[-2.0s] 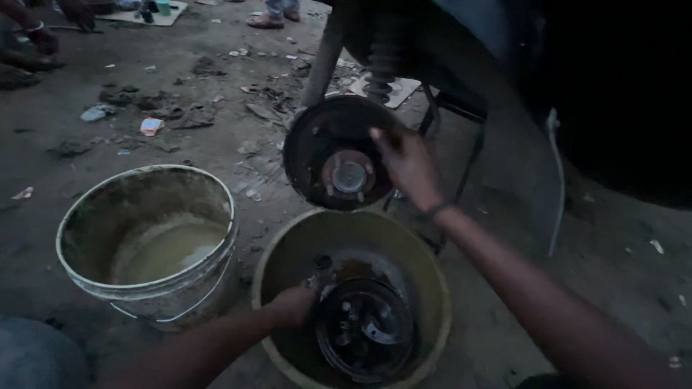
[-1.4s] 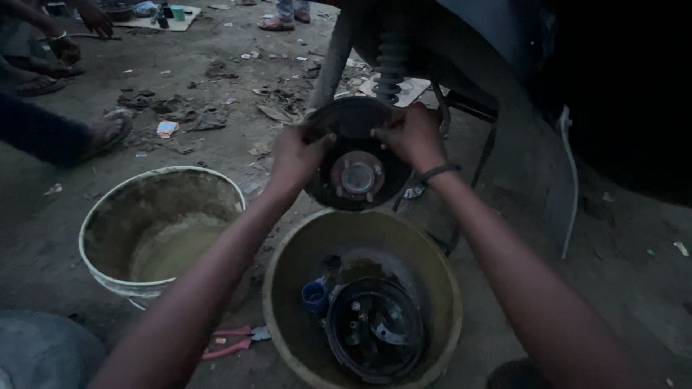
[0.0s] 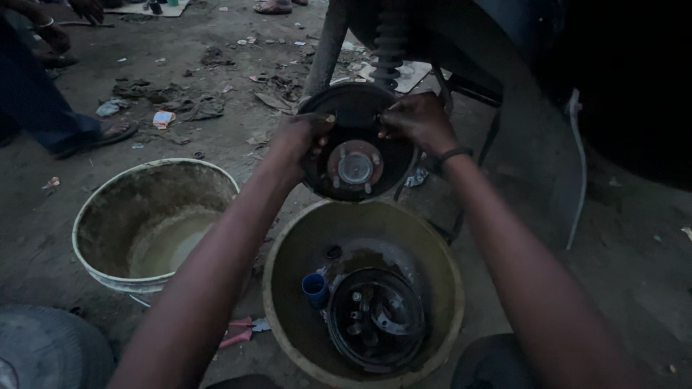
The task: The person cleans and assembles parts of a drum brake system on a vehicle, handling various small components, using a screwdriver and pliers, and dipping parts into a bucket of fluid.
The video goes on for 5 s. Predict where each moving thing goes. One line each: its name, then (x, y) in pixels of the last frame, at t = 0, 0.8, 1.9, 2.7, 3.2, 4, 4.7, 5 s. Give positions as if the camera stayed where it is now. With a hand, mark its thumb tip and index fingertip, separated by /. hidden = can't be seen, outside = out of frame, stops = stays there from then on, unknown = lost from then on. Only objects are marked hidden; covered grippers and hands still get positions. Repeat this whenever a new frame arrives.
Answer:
left hand: (330, 119)/(327, 128) (250, 131)/(250, 132) (383, 97)/(382, 90) (382, 96)/(384, 93) (375, 125)/(377, 107) (376, 126)/(387, 104) (376, 121)/(382, 102) (381, 115)/(382, 102)
right hand: (386, 113)/(384, 114) (385, 122)/(387, 118) (380, 121)/(377, 113) (395, 129)/(391, 114) (398, 134)/(393, 108) (394, 117)/(388, 95) (387, 120)/(387, 97) (389, 117)/(385, 91)

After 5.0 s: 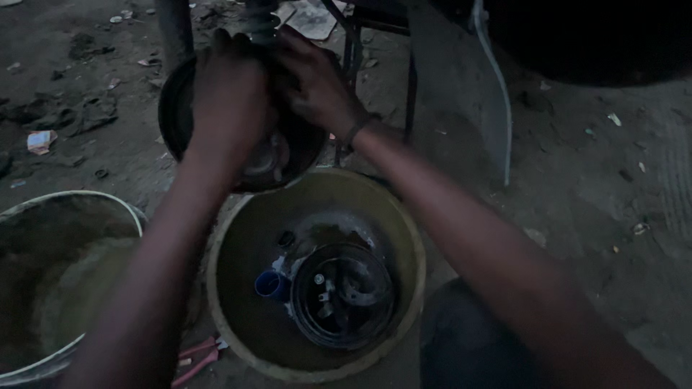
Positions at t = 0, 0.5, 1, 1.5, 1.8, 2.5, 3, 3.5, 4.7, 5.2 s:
left hand: (266, 84)/(262, 67) (280, 78)/(281, 67) (293, 101)/(294, 72) (284, 66)/(278, 58) (271, 47)/(267, 36) (280, 37)/(277, 36) (302, 71)/(299, 72) (271, 101)/(264, 83) (280, 94)/(282, 71) (290, 86)/(290, 80)
right hand: (280, 83)/(263, 50) (303, 62)/(302, 61) (291, 72)/(278, 86) (304, 79)/(290, 78) (298, 74)/(286, 83) (308, 81)/(288, 76) (305, 87)/(285, 75) (294, 94)/(276, 83) (297, 96)/(293, 78) (287, 106)/(289, 93)

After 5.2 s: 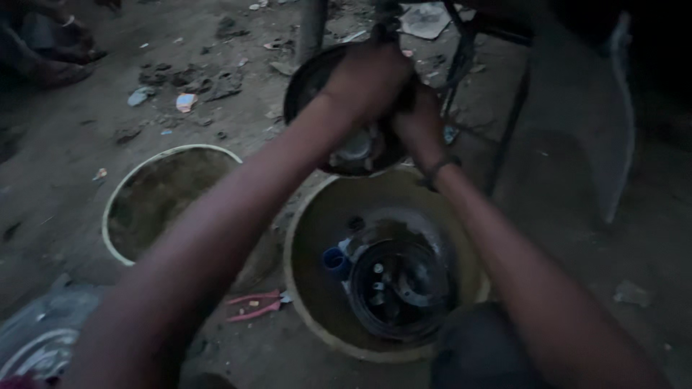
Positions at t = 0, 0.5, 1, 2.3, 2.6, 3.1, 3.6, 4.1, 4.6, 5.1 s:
left hand: (392, 78)/(393, 72) (388, 66)/(387, 55) (388, 70)/(391, 63) (383, 64)/(383, 59) (400, 77)/(395, 75) (415, 69)/(416, 57) (405, 52)/(396, 45) (399, 48)/(390, 52) (404, 43)/(394, 43) (400, 45)/(390, 34)
right hand: (385, 96)/(389, 85) (391, 85)/(390, 78) (395, 77)/(390, 70) (407, 75)/(390, 72) (408, 67)/(383, 73) (382, 131)/(379, 99) (379, 129)/(375, 92) (361, 111)/(360, 79) (374, 117)/(371, 88) (396, 96)/(404, 80)

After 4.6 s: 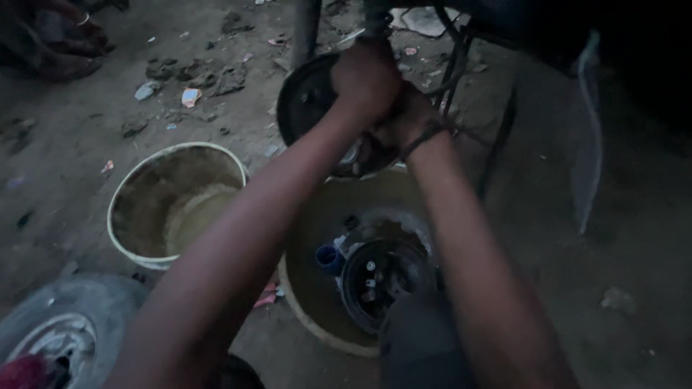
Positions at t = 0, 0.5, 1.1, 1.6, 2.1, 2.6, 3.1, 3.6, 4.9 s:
small metal brake piston: hidden hidden hidden (405, 86) (364, 224) (350, 241) (353, 229) (356, 216) (368, 221)
left hand: (390, 53)/(381, 52) (388, 54)/(378, 44) (378, 85)/(369, 82) (279, 104)/(281, 108) (207, 180)/(216, 193) (238, 212)/(236, 219) (359, 206)/(357, 187) (356, 214)/(344, 209) (254, 305)/(256, 295)
right hand: (363, 123)/(361, 95) (384, 103)/(392, 88) (404, 79)/(390, 76) (394, 87)/(400, 74) (371, 244)/(364, 241) (354, 250)/(351, 254) (348, 233)/(340, 228) (356, 238)/(347, 232) (369, 225)/(373, 218)

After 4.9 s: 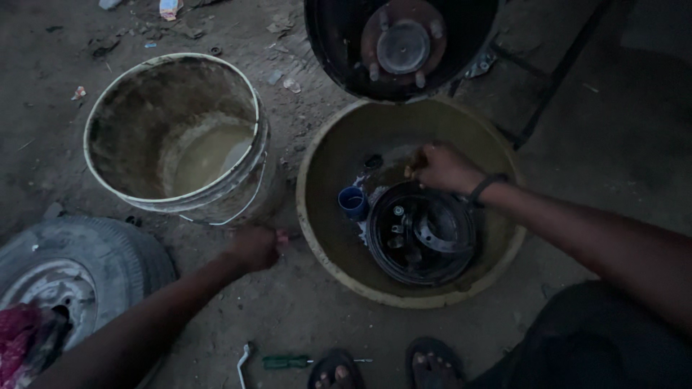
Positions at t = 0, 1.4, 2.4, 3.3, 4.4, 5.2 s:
red-handled pliers: (281, 238) (583, 72) (557, 11) (555, 52) (622, 201) hidden
left hand: (274, 254)/(275, 244) (563, 75)/(581, 54) (565, 7)/outside (550, 67)/(555, 54) (568, 173)/(563, 173) (340, 268)/(331, 257)
right hand: (414, 174)/(417, 166) outside outside (525, 76)/(526, 83) outside (485, 115)/(483, 97)

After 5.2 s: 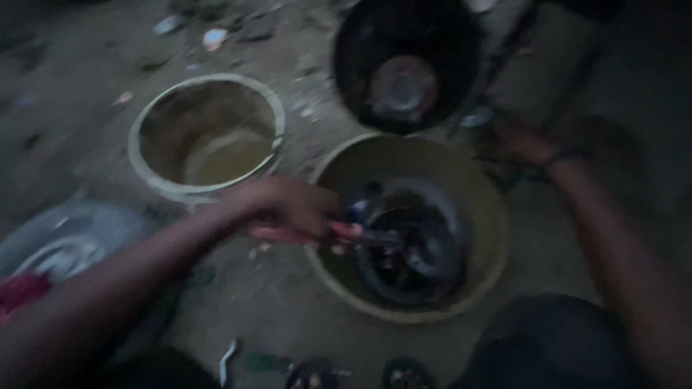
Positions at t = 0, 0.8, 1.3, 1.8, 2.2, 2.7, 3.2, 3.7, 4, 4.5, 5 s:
red-handled pliers: (330, 232) (93, 245) (115, 288) stops
green-handled screwdriver: (276, 364) (276, 364) (222, 325) (216, 125) (293, 34) (330, 25) (317, 25) (259, 13) (319, 26) (330, 24) (332, 29)
left hand: (336, 249)/(330, 243) (142, 274)/(119, 253) (247, 353)/(252, 338) (197, 130)/(209, 130) (250, 46)/(251, 48) (267, 21)/(270, 31) (278, 31)/(270, 35) (214, 23)/(213, 20) (270, 24)/(269, 24) (285, 19)/(284, 21) (282, 11)/(275, 15)
right hand: (478, 151)/(478, 137) (335, 195)/(339, 188) (347, 201)/(342, 192) (461, 131)/(457, 130) (508, 25)/(518, 27) (526, 25)/(510, 44) (529, 30)/(514, 41) (497, 26)/(483, 44) (481, 25)/(474, 39) (484, 15)/(470, 50) (471, 46)/(477, 70)

